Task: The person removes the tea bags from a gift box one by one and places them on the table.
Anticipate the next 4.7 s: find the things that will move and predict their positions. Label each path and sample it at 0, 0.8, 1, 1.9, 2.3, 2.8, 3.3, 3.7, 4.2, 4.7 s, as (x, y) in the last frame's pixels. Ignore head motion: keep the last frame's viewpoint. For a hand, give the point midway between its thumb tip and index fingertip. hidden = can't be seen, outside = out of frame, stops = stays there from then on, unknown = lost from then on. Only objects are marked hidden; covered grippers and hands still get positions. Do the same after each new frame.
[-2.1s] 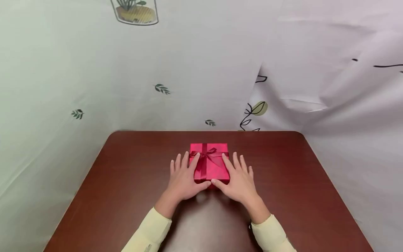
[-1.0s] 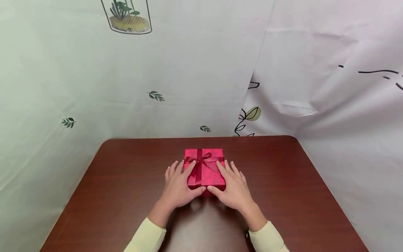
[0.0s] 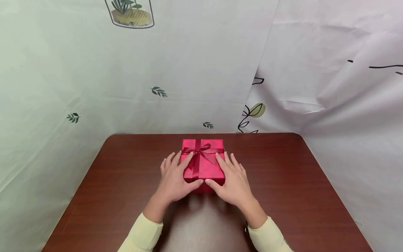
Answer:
red gift box lid with ribbon bow: (203, 160) (186, 159) (182, 160) (165, 162) (158, 164) (151, 165) (148, 167) (145, 168) (144, 172) (143, 174)
left hand: (194, 169) (176, 170) (172, 170) (154, 173) (147, 175) (141, 176) (137, 177) (134, 178) (132, 181) (132, 183)

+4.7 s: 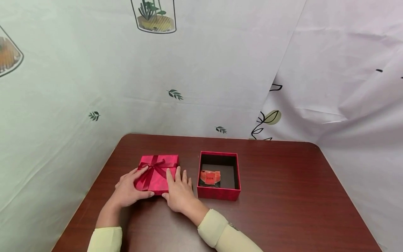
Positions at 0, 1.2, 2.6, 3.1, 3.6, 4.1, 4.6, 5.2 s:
left hand: (145, 182) (147, 186) (149, 179) (155, 177) (165, 175) (173, 174) (182, 174) (193, 175)

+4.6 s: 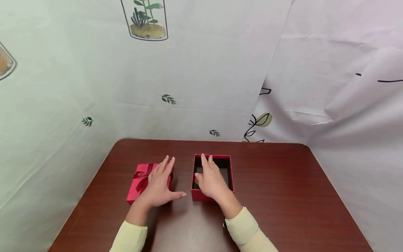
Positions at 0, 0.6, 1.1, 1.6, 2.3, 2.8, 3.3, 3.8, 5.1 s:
orange-red tea bag packet: (204, 181) (204, 181) (204, 181) (204, 181) (203, 181) (203, 179) (204, 179) (204, 179) (209, 173)
left hand: (176, 177) (187, 177) (192, 178) (195, 179) (197, 178) unknown
right hand: (195, 165) (202, 168) (203, 172) (205, 175) (204, 176) (205, 174) (205, 176) (202, 180) (207, 170)

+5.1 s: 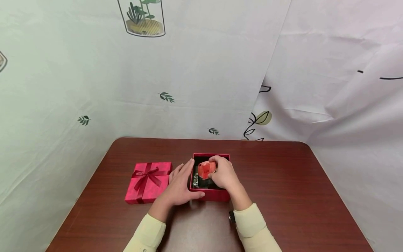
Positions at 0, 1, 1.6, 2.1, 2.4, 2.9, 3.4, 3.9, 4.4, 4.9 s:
orange-red tea bag packet: (208, 173) (219, 168) (226, 167) (231, 167) (235, 167) (241, 167) (245, 167) (245, 169) (246, 171) (246, 173)
right hand: (206, 169) (220, 165) (227, 164) (233, 164) (237, 164) (243, 165) (247, 164) (248, 166) (249, 169) (248, 170)

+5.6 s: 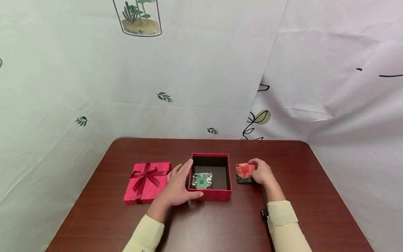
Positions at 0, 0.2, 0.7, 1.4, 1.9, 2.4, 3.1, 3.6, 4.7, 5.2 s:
right hand: (249, 171) (249, 171) (249, 172) (250, 172) (252, 167) (250, 162) (244, 158) (240, 159) (220, 163) (213, 169)

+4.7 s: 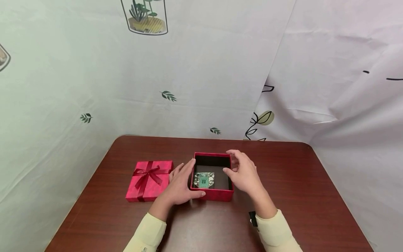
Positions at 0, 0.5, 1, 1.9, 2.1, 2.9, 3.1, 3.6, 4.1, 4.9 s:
right hand: (223, 163) (216, 169) (212, 172) (205, 177) (205, 178) (204, 180) (204, 181) (203, 181) (200, 180) (198, 179)

